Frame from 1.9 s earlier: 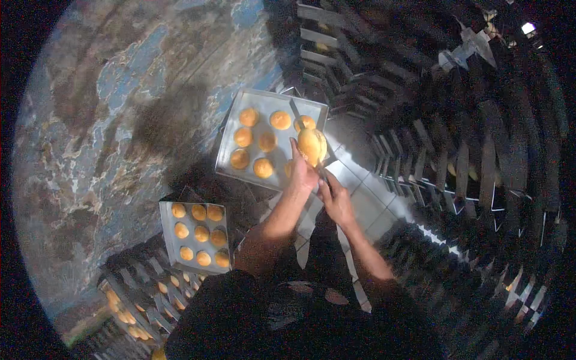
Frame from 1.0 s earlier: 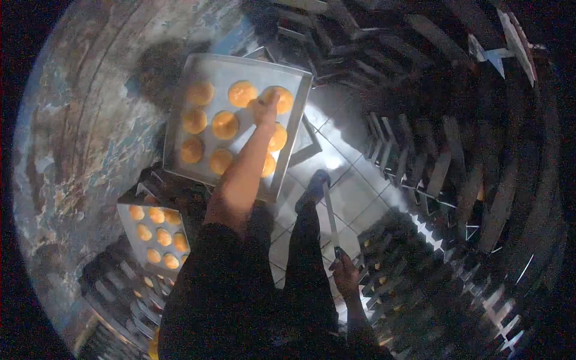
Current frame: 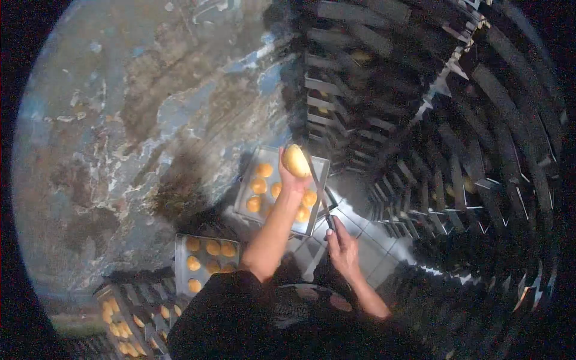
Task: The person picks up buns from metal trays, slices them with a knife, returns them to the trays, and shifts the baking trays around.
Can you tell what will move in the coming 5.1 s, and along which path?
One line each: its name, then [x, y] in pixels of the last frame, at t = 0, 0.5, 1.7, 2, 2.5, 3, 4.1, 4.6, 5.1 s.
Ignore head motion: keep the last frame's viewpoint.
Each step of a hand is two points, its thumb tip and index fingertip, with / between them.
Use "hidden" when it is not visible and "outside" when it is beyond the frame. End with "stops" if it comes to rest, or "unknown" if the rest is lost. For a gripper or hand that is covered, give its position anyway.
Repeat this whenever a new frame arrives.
long knife with black handle: [322, 200] [316, 206] [332, 205] [336, 200] [336, 195] [331, 199] [342, 240] [334, 202] [298, 187]
round golden bun: [296, 161] [294, 164] [315, 172] [326, 179] [327, 179] [322, 185] [312, 180] stops
round golden bun: [290, 173] [290, 173] [290, 173] [290, 173] [290, 173] [290, 173] [291, 173] [297, 168] [273, 157]
left hand: [280, 148]/[295, 148] [279, 146]/[296, 150] [304, 151]/[316, 156] [317, 159]/[326, 164] [317, 158]/[327, 164] [308, 169]/[323, 174] [289, 165]/[278, 165] [293, 165]/[295, 163] [252, 147]/[271, 143]
right hand: [330, 233]/[336, 218] [327, 244]/[333, 228] [338, 228]/[343, 213] [337, 217]/[341, 203] [340, 216]/[343, 205] [337, 215]/[339, 206] [349, 254]/[351, 251] [343, 230]/[344, 227] [314, 226]/[317, 212]

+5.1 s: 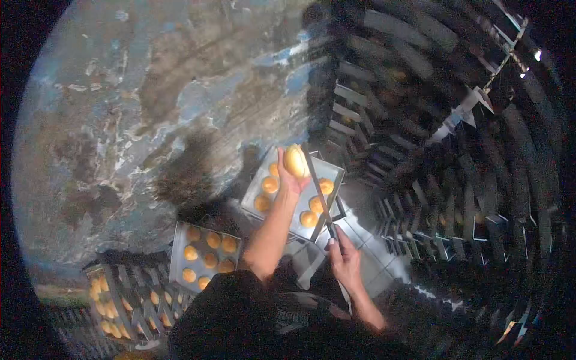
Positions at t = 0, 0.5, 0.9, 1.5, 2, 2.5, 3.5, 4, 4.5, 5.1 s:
long knife with black handle: [321, 198] [321, 204] [331, 202] [339, 200] [345, 205] [343, 202] [332, 191] [322, 200] [345, 243] [340, 220]
metal baking tray: [292, 193] [292, 193] [292, 193] [292, 193] [292, 193] [292, 193] [292, 193] [292, 193] [292, 193] [282, 200]
round golden bun: [296, 161] [300, 159] [314, 165] [322, 174] [332, 183] [334, 186] [325, 183] [316, 192] [215, 257] [215, 257]
left hand: [276, 148]/[296, 147] [281, 142]/[303, 143] [296, 146]/[314, 149] [315, 155]/[322, 157] [324, 164]/[332, 165] [329, 170]/[336, 169] [315, 163]/[324, 167] [313, 182]/[309, 175] [282, 211]/[281, 215] [275, 245]/[271, 247]
right hand: [332, 241]/[336, 226] [332, 255]/[337, 239] [336, 245]/[343, 227] [344, 245]/[350, 227] [348, 232]/[350, 217] [346, 219]/[349, 206] [336, 208]/[337, 199] [331, 215]/[331, 213] [354, 265]/[354, 267] [360, 240]/[355, 233]

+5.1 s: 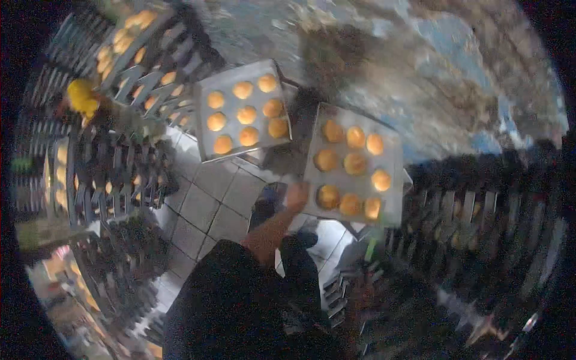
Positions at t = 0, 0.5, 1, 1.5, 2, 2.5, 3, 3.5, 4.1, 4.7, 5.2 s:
long knife with black handle: [370, 252] [306, 203] [285, 197] [330, 246] [364, 220] [291, 161] [255, 130] [282, 147] [226, 50] [151, 62] [158, 62]
metal baking tray: [356, 166] [256, 110] [242, 111] [236, 107] [236, 107] hidden hidden hidden hidden hidden hidden
metal baking tray: hidden [360, 178] [360, 178] [360, 179] [344, 176] [245, 103] [230, 101] stops
round golden bun: hidden [359, 215] [359, 215] [359, 215] [359, 215] [359, 215] [359, 215] [281, 138] [257, 68] [249, 62] [242, 59]
left hand: [307, 184]/[300, 179] [196, 117]/[198, 120] [191, 104]/[186, 101] [318, 166]/[310, 162] [286, 186]/[283, 182] [192, 148]/[193, 153] [199, 108]/[195, 105] [271, 121]/[262, 112] [210, 32]/[230, 35] [184, 21]/[198, 29] [185, 24]/[197, 29]
right hand: [355, 281]/[362, 275] [302, 246]/[306, 241] [278, 230]/[284, 232] [315, 277]/[318, 275] [346, 270]/[347, 266] [291, 209]/[289, 207] [242, 167]/[244, 171] [268, 174]/[272, 175] [207, 97]/[224, 85] [126, 102]/[147, 96] [134, 108]/[154, 100]

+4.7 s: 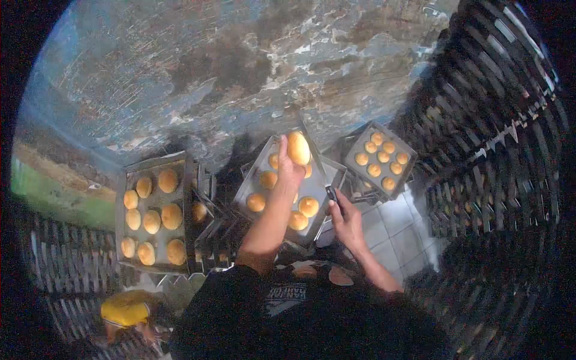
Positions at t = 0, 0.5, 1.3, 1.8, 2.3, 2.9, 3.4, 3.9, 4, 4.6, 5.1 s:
long knife with black handle: [320, 166] [326, 163] [327, 176] [329, 181] [337, 179] [342, 193] [350, 224] [346, 222] [348, 213] [326, 168] [334, 162]
round golden bun: [298, 148] [300, 148] [300, 162] [312, 171] [318, 170] [319, 172] [320, 181] [325, 181] stops
round golden bun: [306, 170] [306, 170] [306, 170] [306, 170] [306, 170] [306, 170] [306, 170] [307, 168] [310, 170] [298, 146] [310, 149]
left hand: [280, 138]/[295, 137] [289, 137]/[299, 136] [298, 148]/[297, 142] [312, 157]/[313, 149] [323, 155]/[319, 144] [315, 156]/[315, 152] [312, 168]/[315, 168] [314, 165]/[300, 165] [318, 166]/[306, 161] [282, 135]/[294, 133] [296, 133]/[308, 135]
right hand: [332, 202]/[335, 189] [343, 199]/[343, 186] [344, 201]/[341, 201] [338, 197]/[335, 190] [342, 189]/[339, 183] [356, 207]/[352, 202] [366, 245]/[364, 241] [358, 243]/[358, 249] [357, 232]/[356, 237] [341, 199]/[340, 189] [348, 192]/[348, 181]

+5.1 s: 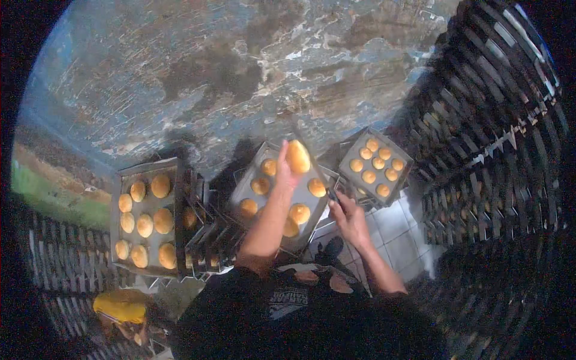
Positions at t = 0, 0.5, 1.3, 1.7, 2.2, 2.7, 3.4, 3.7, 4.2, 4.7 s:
long knife with black handle: [320, 173] [332, 180] [334, 186] [332, 196] [324, 214] [332, 228] [306, 169] [308, 171] [318, 172] [324, 176]
round golden bun: [298, 157] [311, 164] [313, 173] [308, 175] [302, 184] [300, 174] stops
round golden bun: [269, 167] [269, 167] [269, 167] [269, 167] [269, 167] [271, 167] [279, 152] [280, 144] [295, 150] [305, 160]
left hand: [283, 142]/[295, 144] [308, 147]/[310, 149] [313, 157]/[315, 153] [306, 157]/[307, 154] [296, 168]/[298, 169] [272, 162]/[269, 161] [261, 141]/[276, 140] [264, 132]/[278, 131] [279, 134]/[293, 138] [297, 143]/[307, 146]
right hand: [333, 203]/[334, 192] [346, 211]/[347, 200] [348, 205]/[347, 197] [345, 213]/[345, 206] [341, 236]/[340, 233] [343, 245]/[341, 246] [323, 202]/[323, 191] [327, 208]/[329, 194] [332, 206]/[333, 191] [336, 208]/[336, 194]

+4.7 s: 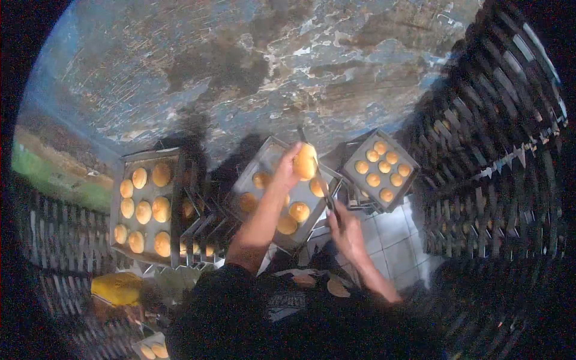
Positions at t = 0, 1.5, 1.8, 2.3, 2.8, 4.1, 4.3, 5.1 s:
long knife with black handle: [321, 180] [295, 185] [314, 226] [318, 213] [301, 172] [320, 184] [326, 182] [307, 191]
round golden bun: [305, 161] [292, 177] [279, 160] stops
round golden bun: [261, 180] [261, 180] [261, 180] [265, 179] [269, 151] [295, 154] [313, 164] [292, 167]
left hand: [297, 143]/[307, 147] [283, 163]/[291, 164] [271, 157]/[270, 155] [267, 175]/[263, 174] [250, 143]/[264, 140] [285, 135]/[294, 138] [308, 147]/[313, 148] [284, 150]/[291, 152]
right hand: [330, 214]/[332, 199] [302, 199]/[302, 191] [328, 245]/[326, 242] [328, 235]/[327, 234] [315, 206]/[314, 195] [334, 220]/[333, 207] [331, 198]/[331, 187] [315, 210]/[317, 201]

